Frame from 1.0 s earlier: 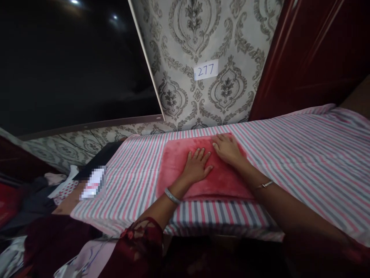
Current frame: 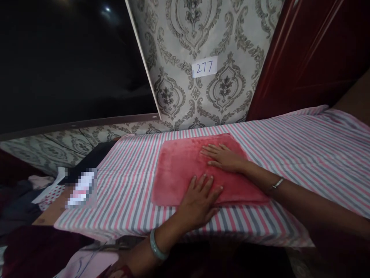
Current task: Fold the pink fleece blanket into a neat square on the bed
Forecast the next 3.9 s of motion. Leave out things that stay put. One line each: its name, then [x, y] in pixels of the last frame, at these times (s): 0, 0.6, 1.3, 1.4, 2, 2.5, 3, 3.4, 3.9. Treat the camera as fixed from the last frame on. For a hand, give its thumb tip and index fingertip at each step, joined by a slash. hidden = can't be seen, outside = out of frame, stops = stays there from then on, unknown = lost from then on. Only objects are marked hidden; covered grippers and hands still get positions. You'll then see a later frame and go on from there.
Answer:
left hand: [218, 211]/[222, 188] [217, 210]/[222, 186] [210, 168]/[213, 155] [205, 165]/[208, 153] [191, 149]/[187, 142] [189, 148]/[184, 142] [184, 146]/[179, 142] [192, 164]/[190, 153] [197, 185]/[196, 168]
right hand: [207, 163]/[200, 152] [214, 143]/[211, 138] [210, 170]/[204, 159] [211, 170]/[204, 160] [208, 162]/[202, 157] [208, 145]/[210, 141] [210, 144]/[210, 142] [210, 163]/[206, 153] [213, 182]/[207, 168]

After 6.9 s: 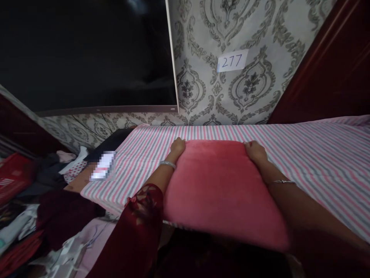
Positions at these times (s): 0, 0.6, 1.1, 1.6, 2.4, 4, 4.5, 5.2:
pink fleece blanket: [219, 182] [220, 182] [220, 182] [216, 162] [222, 159] [223, 162] [223, 158] [223, 157]
left hand: [184, 139]/[182, 141] [180, 138]/[178, 140] [181, 149]/[175, 141] [181, 135]/[177, 135] [175, 170]/[172, 171] [163, 173]/[163, 177] [169, 172]/[165, 172] [171, 172]/[169, 173]

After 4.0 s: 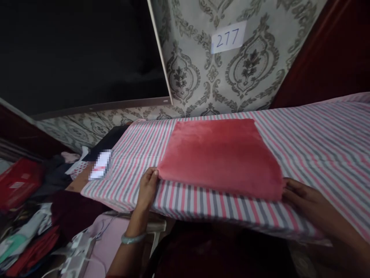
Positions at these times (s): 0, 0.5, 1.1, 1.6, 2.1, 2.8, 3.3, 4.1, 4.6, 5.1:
pink fleece blanket: [217, 154] [211, 152] [212, 151] [212, 153] [210, 152] [209, 153] [207, 154] [208, 153] stops
left hand: [157, 170]/[158, 173] [164, 168]/[161, 168] [165, 169]/[165, 169] [170, 153]/[166, 157] [172, 138]/[170, 147] [169, 138]/[165, 147] [178, 123]/[172, 132] [178, 131]/[174, 136] [167, 157]/[167, 160] [172, 180]/[170, 175]
right hand: [276, 188]/[273, 186] [283, 184]/[283, 185] [279, 187]/[282, 193] [278, 173]/[267, 170] [261, 153]/[257, 151] [260, 140]/[262, 147] [242, 129]/[248, 131] [256, 138]/[257, 142] [270, 162]/[270, 165] [264, 190]/[263, 187]

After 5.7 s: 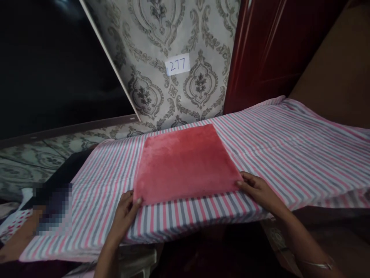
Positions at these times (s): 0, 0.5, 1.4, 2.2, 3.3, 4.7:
left hand: [143, 198]/[142, 205] [143, 199]/[141, 203] [171, 156]/[165, 147] [176, 154]/[172, 144] [187, 172]/[187, 156] [156, 208]/[155, 187]
right hand: [235, 182]/[236, 184] [231, 178]/[234, 184] [194, 161]/[193, 150] [191, 159]/[189, 148] [207, 192]/[197, 183] [214, 202]/[203, 184]

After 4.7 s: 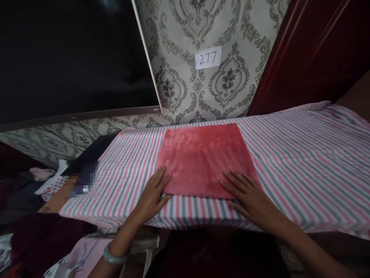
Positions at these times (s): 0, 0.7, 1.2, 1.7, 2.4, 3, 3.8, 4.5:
pink fleece blanket: [206, 158] [205, 159] [205, 155] [210, 144] [202, 160] stops
left hand: [170, 195]/[172, 175] [157, 173]/[168, 162] [158, 155]/[162, 150] unknown
right hand: [229, 200]/[221, 181] [257, 177]/[244, 162] [255, 156]/[246, 147] [255, 94]/[251, 102] [228, 137]/[229, 130] [204, 142]/[207, 136] [204, 142]/[207, 136] [202, 152]/[202, 143]

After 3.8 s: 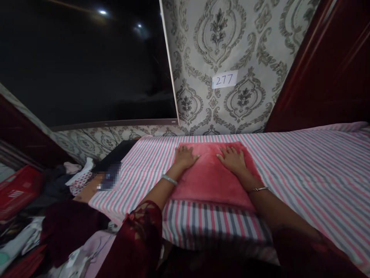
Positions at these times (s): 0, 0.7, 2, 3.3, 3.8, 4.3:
left hand: [200, 156]/[193, 149] [197, 164]/[192, 154] unknown
right hand: [218, 155]/[220, 148] [215, 164]/[215, 155] [258, 199]/[260, 180] [256, 192]/[261, 178] [256, 193]/[262, 178] [261, 196]/[263, 176]

